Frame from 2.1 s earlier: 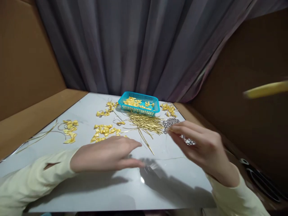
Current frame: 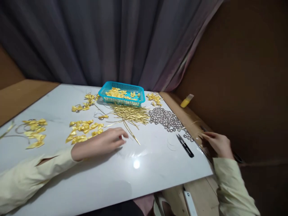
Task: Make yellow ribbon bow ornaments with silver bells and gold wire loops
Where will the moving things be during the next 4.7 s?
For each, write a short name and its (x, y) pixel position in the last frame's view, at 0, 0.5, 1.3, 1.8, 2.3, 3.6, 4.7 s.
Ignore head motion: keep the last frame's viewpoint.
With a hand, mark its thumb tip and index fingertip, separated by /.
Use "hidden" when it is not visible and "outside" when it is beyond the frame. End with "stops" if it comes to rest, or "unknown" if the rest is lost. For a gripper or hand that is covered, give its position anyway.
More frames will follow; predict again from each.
thin gold wire piece: hidden hidden (121, 133) (117, 134) (119, 129) (107, 120) (118, 129)
left hand: (139, 139)/(141, 138) (142, 132)/(139, 132) (137, 129)/(134, 131) (136, 129)/(136, 142) (131, 124)/(133, 132) (120, 105)/(129, 109) (134, 130)/(126, 138)
right hand: (218, 131)/(219, 131) (181, 139)/(174, 137) (131, 135)/(133, 138) (132, 129)/(134, 129) (137, 119)/(139, 121) (125, 117)/(129, 122) (136, 129)/(131, 123)

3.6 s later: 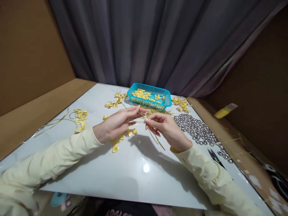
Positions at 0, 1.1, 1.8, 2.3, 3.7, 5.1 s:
thin gold wire piece: (143, 119) (155, 129) (151, 120) (150, 120) (154, 129) (150, 121)
left hand: (156, 107)/(163, 112) (169, 133)/(159, 139) (169, 118)/(168, 128) (166, 119)/(165, 130) (166, 131)/(167, 136) (160, 125)/(165, 125)
right hand: (160, 118)/(162, 124) (171, 133)/(167, 126) (171, 125)/(168, 130) (169, 125)/(166, 134) (174, 136)/(164, 136) (170, 128)/(167, 134)

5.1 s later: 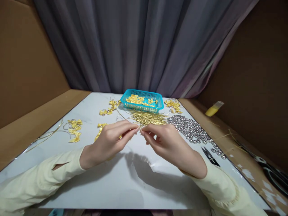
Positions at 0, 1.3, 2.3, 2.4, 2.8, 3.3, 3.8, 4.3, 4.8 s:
left hand: (150, 131)/(154, 130) (148, 131)/(155, 128) (150, 127)/(154, 130) (151, 126)/(154, 130) (153, 127)/(155, 133) (154, 130)/(150, 141) (154, 131)/(152, 139) (153, 131)/(154, 131) (150, 132)/(154, 129)
right hand: (159, 132)/(157, 138) (158, 128)/(151, 131) (159, 127)/(154, 128) (159, 127)/(155, 128) (160, 128)/(157, 132) (162, 133)/(156, 138) stops

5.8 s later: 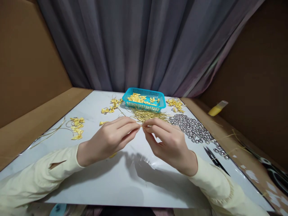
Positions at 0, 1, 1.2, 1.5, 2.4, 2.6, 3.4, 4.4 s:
right hand: (162, 128)/(159, 135) (164, 127)/(160, 130) (159, 130)/(156, 131) (159, 129)/(156, 134) (159, 127)/(156, 123) (158, 128)/(156, 125) (157, 127)/(156, 129) (156, 129)/(154, 130)

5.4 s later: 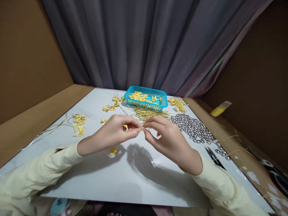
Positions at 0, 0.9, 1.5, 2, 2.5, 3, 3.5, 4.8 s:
right hand: (159, 129)/(156, 129) (162, 134)/(158, 130) (163, 131)/(161, 130) (161, 130)/(160, 128) (162, 130)/(162, 128) (161, 129)/(161, 127) (162, 130)/(160, 127) (162, 132)/(162, 137)

